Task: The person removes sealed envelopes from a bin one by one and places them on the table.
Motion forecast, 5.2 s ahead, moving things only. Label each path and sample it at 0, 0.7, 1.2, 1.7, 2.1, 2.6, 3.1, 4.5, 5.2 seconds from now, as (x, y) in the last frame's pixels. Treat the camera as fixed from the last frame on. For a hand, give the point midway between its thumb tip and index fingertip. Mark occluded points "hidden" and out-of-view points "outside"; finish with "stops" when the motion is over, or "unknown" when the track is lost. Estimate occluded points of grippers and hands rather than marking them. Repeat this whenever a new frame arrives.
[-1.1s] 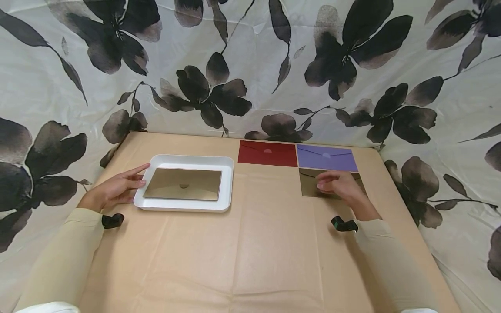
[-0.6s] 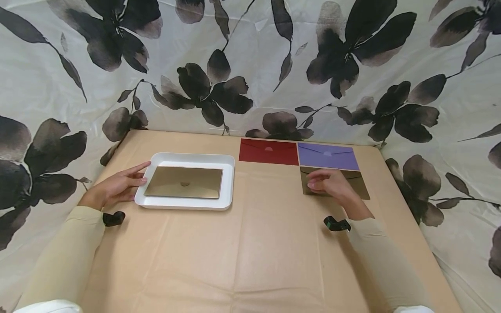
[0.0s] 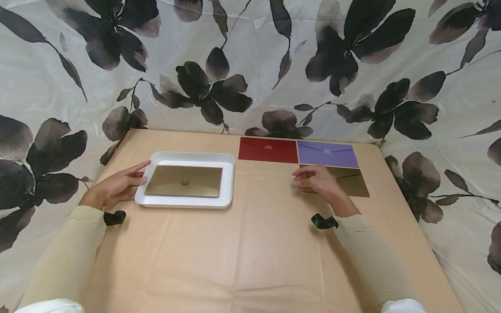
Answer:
right hand: (294, 179) (280, 183) (269, 183) (255, 182) (249, 181) (236, 182) (223, 182) (207, 168) (209, 168)

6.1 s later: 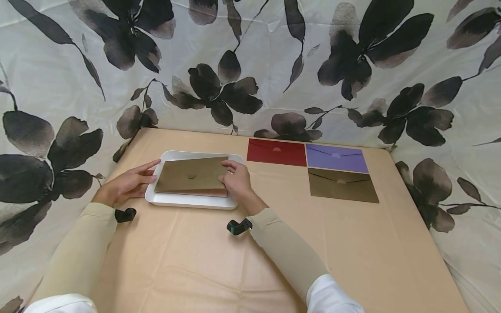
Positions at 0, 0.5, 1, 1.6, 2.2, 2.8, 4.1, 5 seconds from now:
gold envelope: (193, 175) (194, 174) (199, 176) (204, 176) (210, 175) (217, 173) (235, 172) (251, 171)
right hand: (218, 170) (222, 171) (226, 173) (231, 173) (238, 172) (245, 171) (264, 171) (280, 171)

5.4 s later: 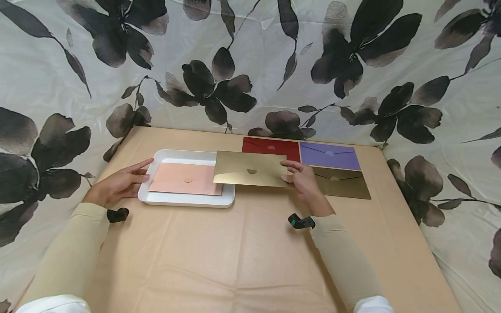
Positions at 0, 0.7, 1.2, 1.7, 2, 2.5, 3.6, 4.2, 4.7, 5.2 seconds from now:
gold envelope: (251, 169) (267, 168) (273, 170) (273, 171) (273, 174) stops
right hand: (281, 169) (297, 170) (302, 171) (303, 172) (302, 174) (299, 175) stops

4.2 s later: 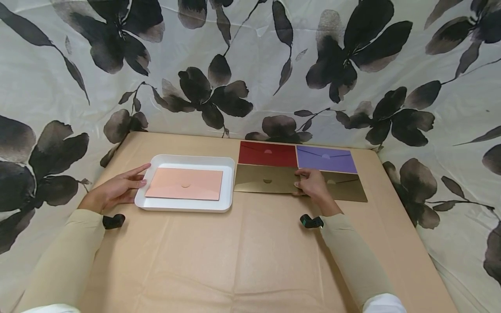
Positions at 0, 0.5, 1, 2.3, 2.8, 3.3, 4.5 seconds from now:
right hand: (294, 179) (294, 180) (294, 180) (292, 182) (293, 181) (292, 181) (263, 177)

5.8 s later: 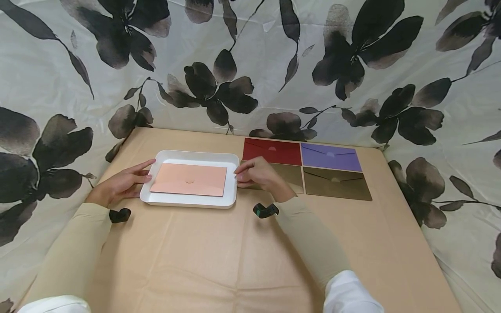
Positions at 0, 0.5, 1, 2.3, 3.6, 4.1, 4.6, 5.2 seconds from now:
pink envelope: (189, 180) (189, 180) (189, 180) (187, 175) (200, 169) (208, 170) (217, 172) (228, 174)
right hand: (233, 175) (222, 174) (219, 169) (215, 164) (227, 165) (237, 165) (246, 167) (258, 169)

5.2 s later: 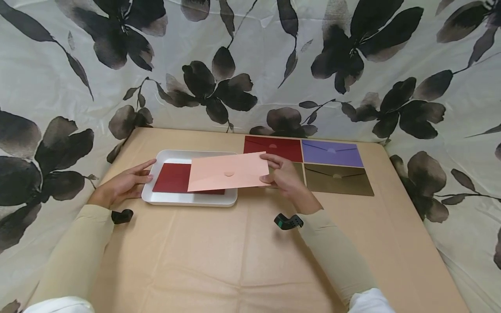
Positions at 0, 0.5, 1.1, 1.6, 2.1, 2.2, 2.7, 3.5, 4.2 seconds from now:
pink envelope: (229, 172) (239, 173) (248, 175) (260, 177) (268, 178) (270, 178) (280, 181) (297, 185) (312, 190)
right hand: (259, 166) (269, 168) (280, 170) (290, 172) (299, 174) (301, 174) (311, 177) (327, 182) (339, 188)

